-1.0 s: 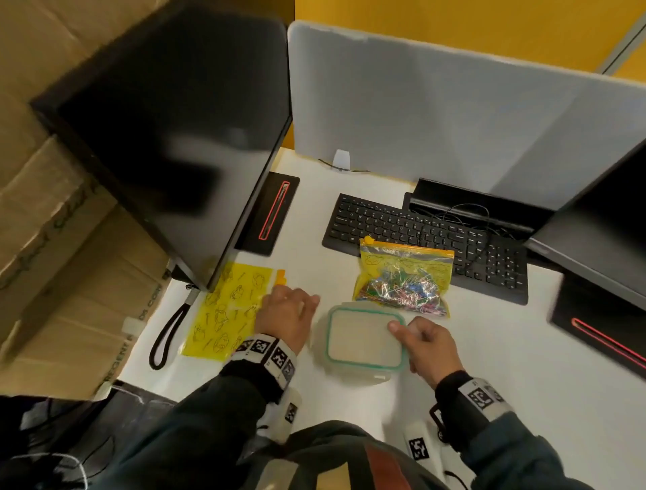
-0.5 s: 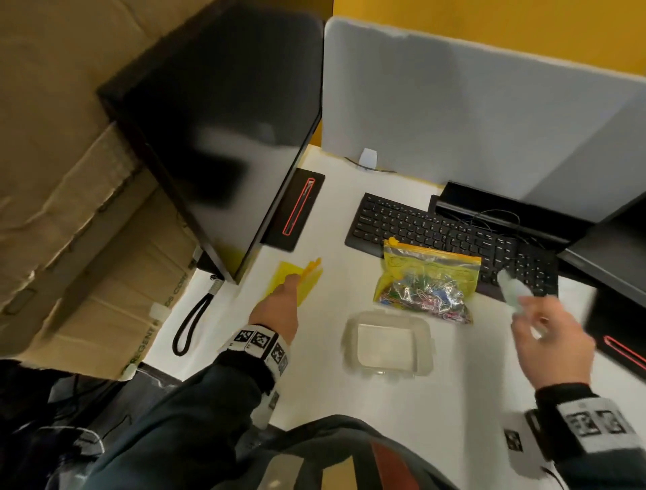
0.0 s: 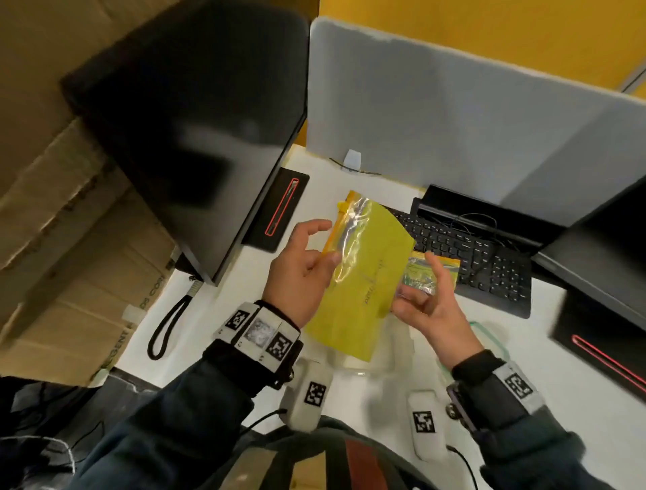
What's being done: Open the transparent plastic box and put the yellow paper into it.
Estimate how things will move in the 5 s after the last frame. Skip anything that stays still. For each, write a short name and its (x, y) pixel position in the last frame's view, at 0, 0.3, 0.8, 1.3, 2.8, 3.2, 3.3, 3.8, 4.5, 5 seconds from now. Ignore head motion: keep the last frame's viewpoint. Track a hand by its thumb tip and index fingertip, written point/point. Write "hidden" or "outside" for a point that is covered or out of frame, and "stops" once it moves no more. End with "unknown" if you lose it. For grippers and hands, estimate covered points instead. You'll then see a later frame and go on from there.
clear lid with green rim: (485, 343) (485, 343) (485, 343) (485, 343) (485, 343) (492, 358) (486, 362) (402, 322) (371, 332) (374, 338)
transparent plastic box: (371, 349) (371, 349) (371, 349) (371, 349) (371, 349) (372, 335) (371, 333) (376, 331) (357, 339) (357, 341)
yellow paper in a zip sleeve: (360, 275) (374, 271) (391, 287) (397, 291) (376, 352) (374, 333) (371, 331) (380, 327) (359, 332) (360, 335)
left hand: (336, 250)/(338, 230) (327, 263)/(351, 242) (351, 283)/(362, 251) (378, 283)/(356, 301) (360, 341)/(364, 336) (355, 348)/(357, 334) (363, 349)/(355, 335) (350, 341)/(367, 317) (318, 310)/(320, 321) (332, 324)/(321, 320)
right hand: (388, 306)/(421, 258) (389, 303)/(424, 224) (418, 298)/(426, 284) (424, 275)/(454, 244) (398, 337)/(372, 330) (432, 388)/(456, 365) (439, 384)/(450, 377) (417, 315)/(419, 316) (389, 324)/(394, 324) (385, 324)/(395, 322)

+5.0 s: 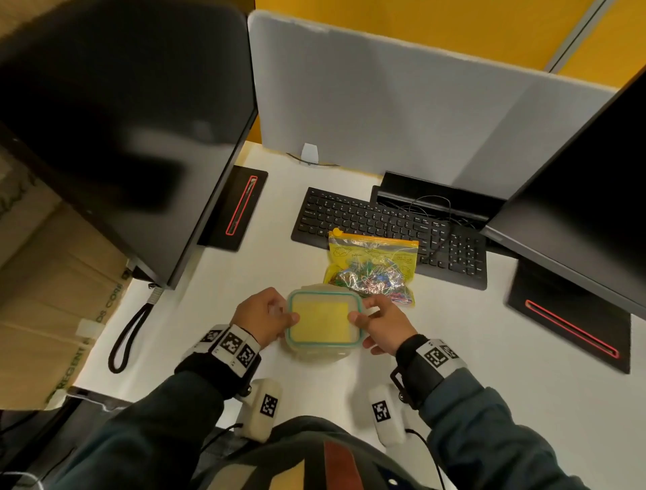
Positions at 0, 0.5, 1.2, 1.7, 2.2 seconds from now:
clear lid with green rim: (324, 319) (330, 321) (343, 319) (357, 333) (465, 291)
transparent plastic box: (323, 328) (329, 330) (343, 326) (354, 338) (460, 296)
yellow paper in a zip sleeve: (323, 321) (327, 324) (342, 324) (354, 338) (462, 296)
left hand: (297, 314)/(285, 312) (297, 295)/(286, 299) (337, 359)/(342, 282) (317, 336)/(292, 289) (264, 331)/(273, 320)
right hand: (349, 309)/(359, 306) (353, 308)/(374, 298) (352, 304)/(371, 319) (353, 373)/(376, 340) (435, 322)/(476, 316)

